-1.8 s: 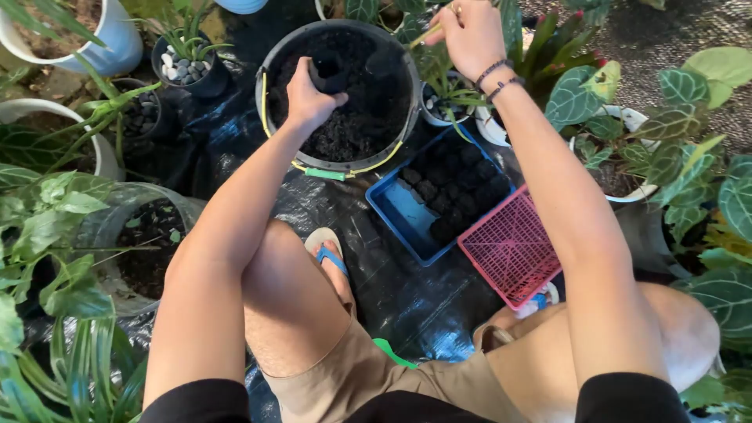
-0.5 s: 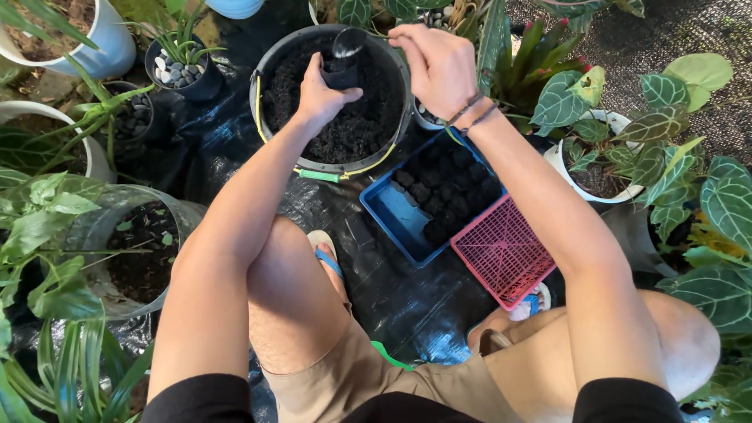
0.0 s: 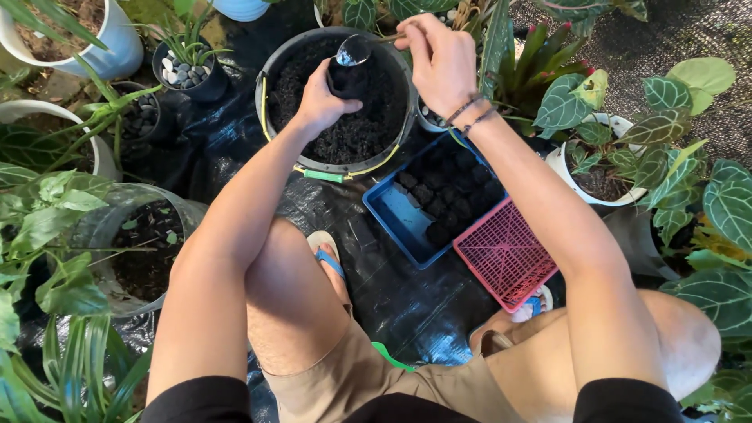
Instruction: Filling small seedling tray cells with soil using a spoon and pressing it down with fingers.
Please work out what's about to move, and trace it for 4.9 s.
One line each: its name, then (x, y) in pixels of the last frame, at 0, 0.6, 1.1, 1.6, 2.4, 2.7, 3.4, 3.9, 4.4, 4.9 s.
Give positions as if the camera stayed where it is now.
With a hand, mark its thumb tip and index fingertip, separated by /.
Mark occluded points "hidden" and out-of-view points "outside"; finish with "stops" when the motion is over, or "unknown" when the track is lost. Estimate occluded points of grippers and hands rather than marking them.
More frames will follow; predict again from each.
metal spoon with gold handle: (378, 41) (376, 49) (382, 41) (381, 31) (405, 106) (437, 35) (404, 60) (383, 116) (389, 114) (400, 90)
small black seedling bag: (348, 78) (353, 77) (349, 73) (349, 74) (354, 67) (355, 69) (337, 86) (323, 96) (331, 109) (353, 104)
left hand: (356, 107)/(344, 61) (369, 107)/(360, 76) (366, 104)/(354, 64) (365, 103)/(350, 61) (375, 92)/(357, 57) (373, 99)/(361, 48) (343, 111)/(332, 72) (323, 120)/(319, 86) (324, 131)/(326, 99) (350, 135)/(349, 96)
right hand: (411, 28)/(401, 29) (397, 51)/(389, 45) (413, 54)/(403, 47) (421, 38)/(410, 26) (427, 119)/(423, 109) (470, 56)/(463, 44) (450, 56)/(434, 55) (393, 103)/(390, 108) (412, 96)/(400, 105) (437, 72)/(423, 78)

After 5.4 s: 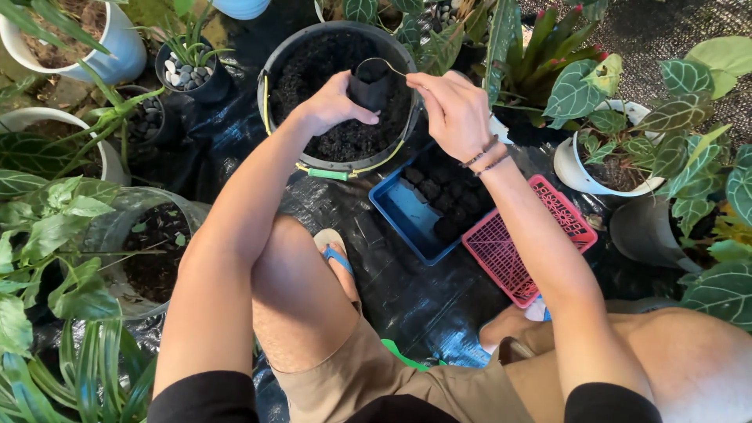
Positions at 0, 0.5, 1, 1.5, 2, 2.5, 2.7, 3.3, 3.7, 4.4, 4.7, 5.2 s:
metal spoon with gold handle: (395, 71) (413, 60) (411, 74) (395, 92) (422, 84) (396, 118) (392, 120) (410, 97) (400, 82) (385, 82) (401, 70) (397, 88)
small black seedling bag: (370, 88) (369, 88) (372, 97) (363, 112) (347, 92) (339, 86) (327, 83) (327, 90) (357, 102) (358, 96) (361, 97) (363, 100)
left hand: (371, 120)/(374, 87) (374, 123)/(376, 75) (377, 129)/(384, 87) (362, 144)/(375, 105) (353, 121)/(357, 85) (351, 114)/(338, 72) (343, 109)/(324, 72) (335, 120)/(326, 81) (358, 133)/(357, 96) (368, 121)/(366, 82) (367, 127)/(365, 79) (370, 133)/(366, 82)
right hand: (423, 90)/(411, 76) (457, 73)/(444, 63) (453, 69)/(441, 65) (433, 77)/(420, 76) (460, 76)/(448, 74) (406, 115)/(404, 114) (405, 113)/(399, 116) (443, 84)/(430, 88) (440, 76)/(426, 73) (419, 88)/(409, 79) (446, 68)/(431, 64) (442, 77)/(426, 79)

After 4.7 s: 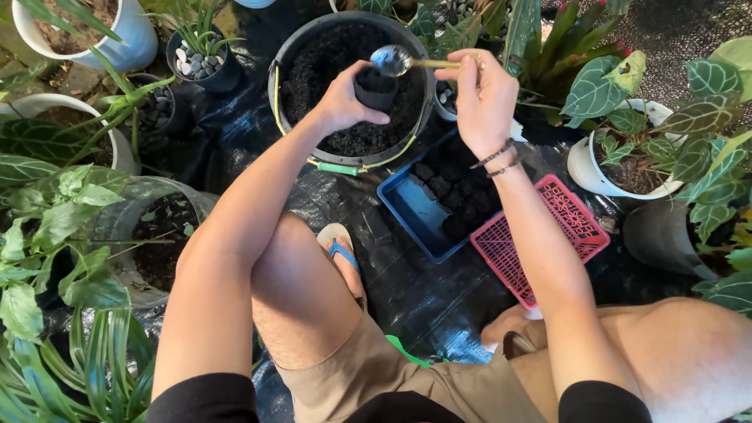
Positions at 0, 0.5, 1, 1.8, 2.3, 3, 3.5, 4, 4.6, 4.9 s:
metal spoon with gold handle: (419, 62) (414, 81) (411, 85) (428, 72) (431, 73) (413, 90) (424, 80) (433, 59) (391, 128) (400, 126)
small black seedling bag: (376, 90) (377, 93) (377, 95) (379, 94) (373, 96) (381, 102) (381, 100) (364, 80) (359, 71) (356, 74)
left hand: (381, 121)/(381, 71) (384, 127)/(382, 75) (384, 125)/(380, 79) (384, 128)/(385, 79) (380, 125)/(383, 88) (386, 127)/(391, 87) (380, 135)/(388, 84) (370, 114)/(368, 62) (365, 101)/(361, 52) (368, 101)/(356, 57)
right hand: (466, 61)/(451, 56) (461, 70)/(444, 72) (454, 71)/(439, 73) (480, 61)/(460, 64) (482, 60)/(463, 64) (458, 73)/(442, 78) (471, 65)/(456, 68) (460, 71)/(450, 63) (401, 147)/(397, 134) (432, 130)/(433, 121)

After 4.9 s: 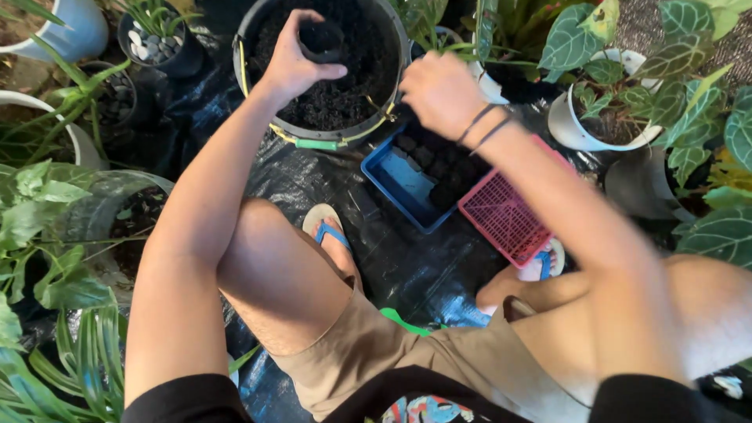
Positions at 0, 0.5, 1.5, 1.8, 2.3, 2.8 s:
small black seedling bag: (321, 41) (353, 58) (414, 180) (420, 183) (425, 178) (427, 175)
left hand: (337, 71)/(318, 22) (363, 75)/(358, 57) (416, 194)/(414, 170) (423, 195)/(419, 171) (414, 192)/(422, 164) (416, 188)/(424, 162)

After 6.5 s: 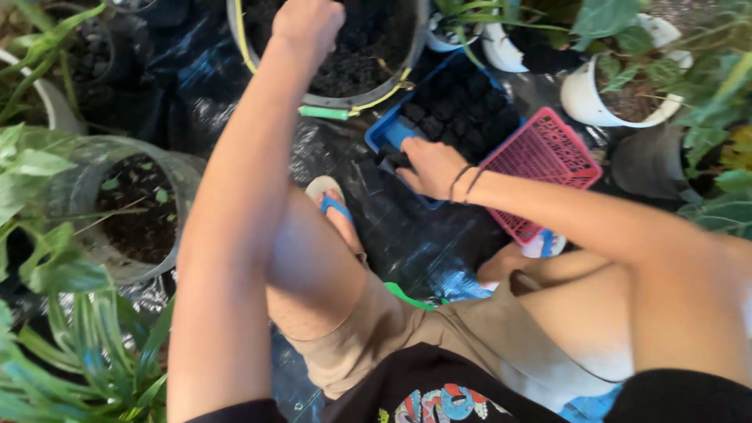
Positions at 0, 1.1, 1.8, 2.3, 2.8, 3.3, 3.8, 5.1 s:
small black seedling bag: (396, 162) (497, 67) (517, 55) (520, 67) (515, 74) (510, 71) (519, 72) (520, 77)
right hand: (403, 172)/(409, 153) (506, 96)/(519, 68) (541, 77)/(548, 53) (539, 79)/(554, 61) (534, 78)/(545, 63) (538, 77)/(541, 60) (542, 75)/(554, 54) (539, 78)/(543, 58)

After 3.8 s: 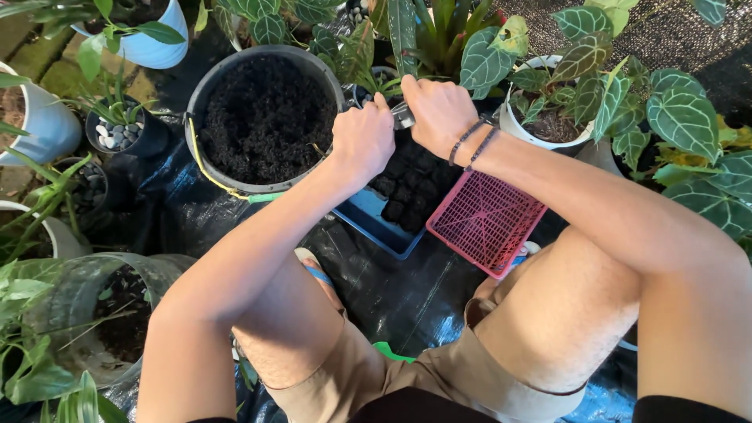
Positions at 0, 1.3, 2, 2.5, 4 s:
small black seedling bag: (402, 116) (401, 119) (406, 120) (400, 114) (382, 118)
left hand: (380, 123)/(372, 105) (408, 142)/(403, 103) (403, 159)/(407, 91) (398, 147)/(400, 109) (371, 94)/(390, 107)
right hand: (421, 114)/(419, 96) (417, 117)/(409, 101) (420, 108)/(413, 100) (416, 104)/(416, 76) (395, 145)/(397, 140)

